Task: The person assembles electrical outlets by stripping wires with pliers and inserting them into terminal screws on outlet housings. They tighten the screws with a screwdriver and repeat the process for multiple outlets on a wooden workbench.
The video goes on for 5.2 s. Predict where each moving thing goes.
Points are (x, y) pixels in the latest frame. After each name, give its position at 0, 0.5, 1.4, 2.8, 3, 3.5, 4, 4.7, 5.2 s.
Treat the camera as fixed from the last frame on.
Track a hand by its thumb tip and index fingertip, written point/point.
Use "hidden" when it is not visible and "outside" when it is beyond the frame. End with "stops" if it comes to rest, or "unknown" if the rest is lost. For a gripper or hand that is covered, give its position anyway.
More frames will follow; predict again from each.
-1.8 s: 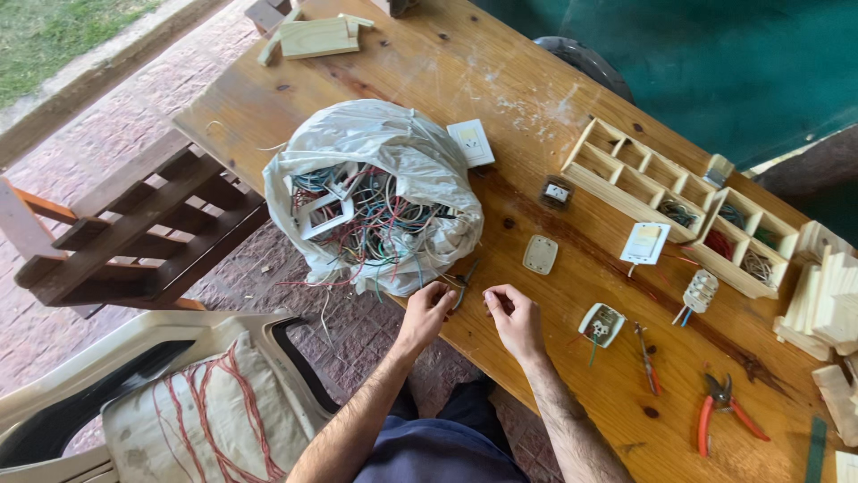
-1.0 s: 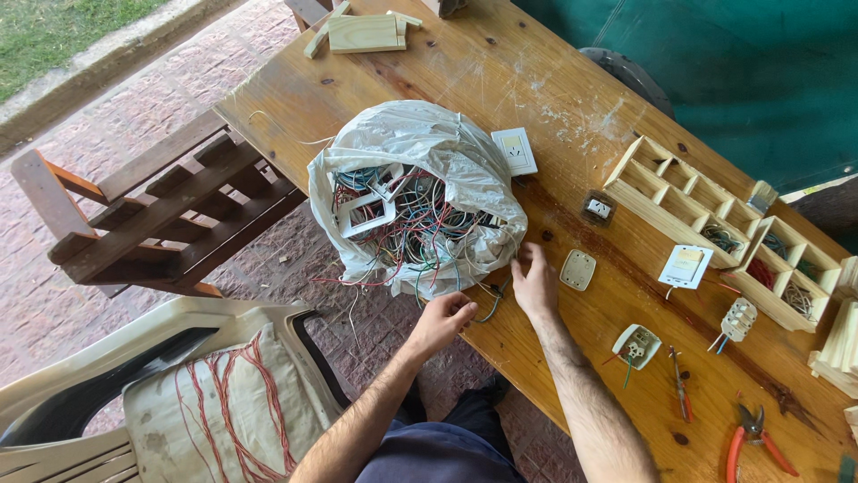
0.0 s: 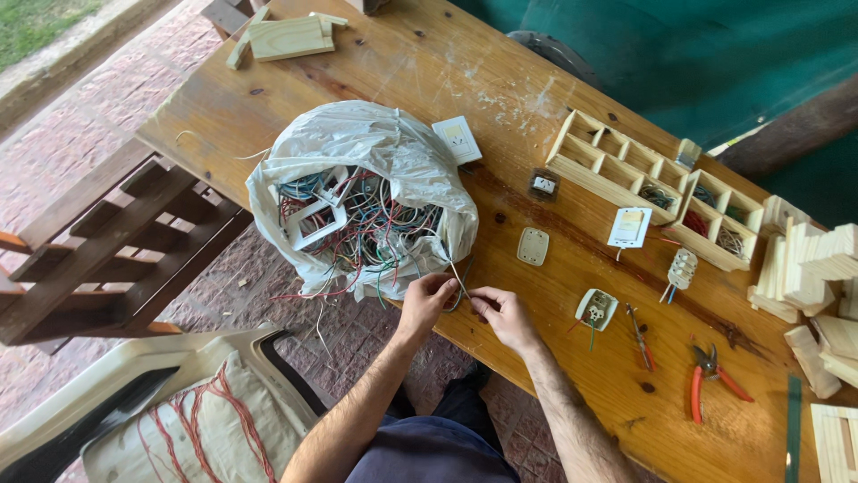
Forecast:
orange-handled cutting pliers: (709, 372) (709, 372) (709, 372) (709, 372) (705, 368) (691, 367) (689, 365) (603, 335) (536, 329)
long blue wire: (459, 293) (466, 284) (456, 310) (488, 274) (491, 271) (496, 270) (487, 276) (473, 281) (462, 291)
left hand: (457, 280)/(456, 276) (470, 291)/(470, 291) (451, 318)/(452, 307) (536, 278)/(539, 277) (540, 276)/(543, 274) (550, 274)/(549, 274) (540, 278)/(541, 277) (532, 282)/(533, 283) (526, 296)/(534, 298)
right hand: (469, 298)/(463, 292) (474, 321)/(471, 316) (464, 311)/(469, 305) (665, 354)/(680, 347) (674, 374)/(721, 367) (679, 385)/(711, 377) (680, 383)/(698, 370) (593, 331)/(601, 332) (526, 329)/(531, 329)

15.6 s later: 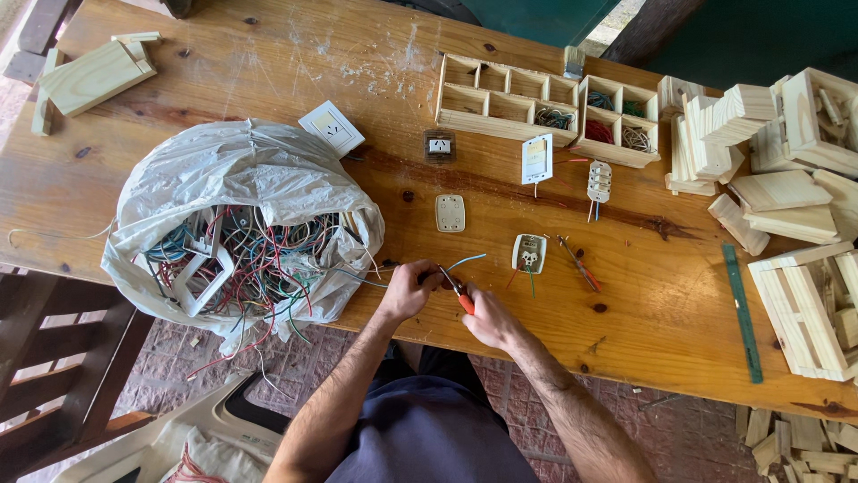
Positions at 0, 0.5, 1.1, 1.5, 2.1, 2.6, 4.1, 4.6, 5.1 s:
orange-handled cutting pliers: (463, 295) (459, 293) (470, 299) (497, 315) (564, 290) (574, 285) (550, 285) (550, 279) (554, 278)
short blue wire piece: hidden (463, 254) (458, 220) (458, 220) (491, 237) (503, 267) (531, 257) (533, 251) (543, 248)
left hand: (443, 274)/(445, 279) (440, 272)/(443, 278) (433, 261)/(436, 263) (451, 246)/(458, 239) (496, 240)/(497, 237) (512, 263)/(498, 250) (538, 267)/(528, 252) (534, 256)/(531, 254) (539, 255)/(539, 251)
right hand: (468, 314)/(465, 307) (467, 308)/(463, 299) (472, 323)/(474, 314) (496, 337)/(496, 329) (558, 314)/(555, 304) (572, 310)/(569, 301) (559, 306)/(553, 297) (558, 300)/(551, 290) (561, 299)/(555, 288)

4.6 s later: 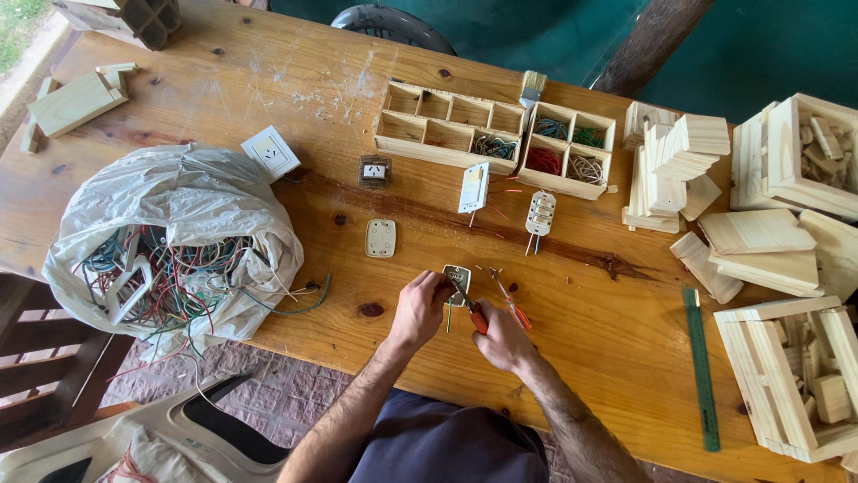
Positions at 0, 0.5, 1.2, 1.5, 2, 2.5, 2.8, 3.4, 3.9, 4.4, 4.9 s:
left hand: (452, 288)/(450, 285) (457, 287)/(457, 282) (464, 284)/(464, 281) (465, 282)/(468, 283) (464, 281)/(465, 281) (463, 283)/(457, 279) (459, 283)/(456, 287) (455, 281)/(454, 281) (455, 288)/(452, 283) (459, 287)/(463, 292) (460, 283)/(466, 291)

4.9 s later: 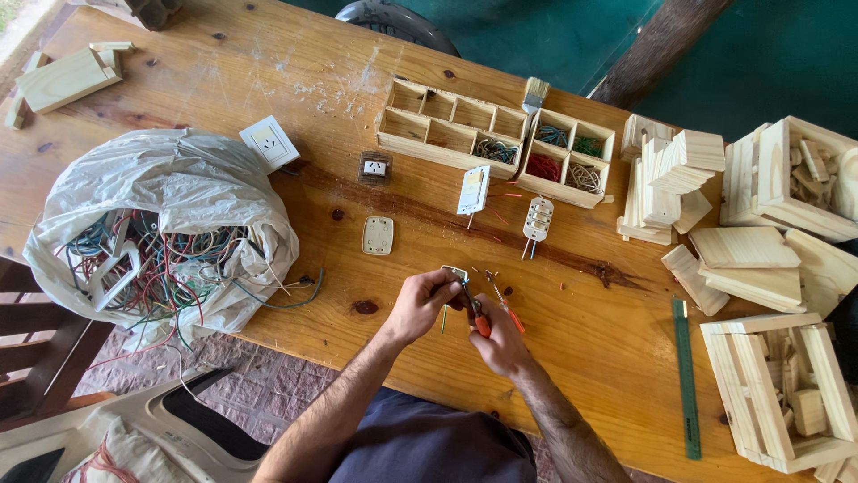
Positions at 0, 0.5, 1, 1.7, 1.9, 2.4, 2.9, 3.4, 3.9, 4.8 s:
orange-handled cutting pliers: (479, 315) (493, 301) (527, 308) (541, 307) stops
short blue wire piece: (461, 283) (463, 288) (446, 275) (437, 274) (456, 293) (464, 294) (461, 299) (464, 295) (474, 299) (461, 304)
left hand: (460, 284)/(466, 292) (464, 289)/(471, 295) (445, 280)/(454, 273) (442, 276)/(440, 270) (449, 282)/(447, 278) (460, 288)/(456, 287) (463, 294)/(461, 291) (459, 290)/(460, 289) (440, 281)/(447, 269) (442, 306)/(452, 269)
right hand: (476, 335)/(473, 325) (475, 321)/(469, 307) (529, 330)/(544, 315) (527, 315)/(554, 288) (510, 303)/(531, 279) (468, 298)/(469, 296) (473, 301)/(469, 319) (473, 296)/(474, 299) (474, 300)/(472, 303) (455, 305)/(461, 308)

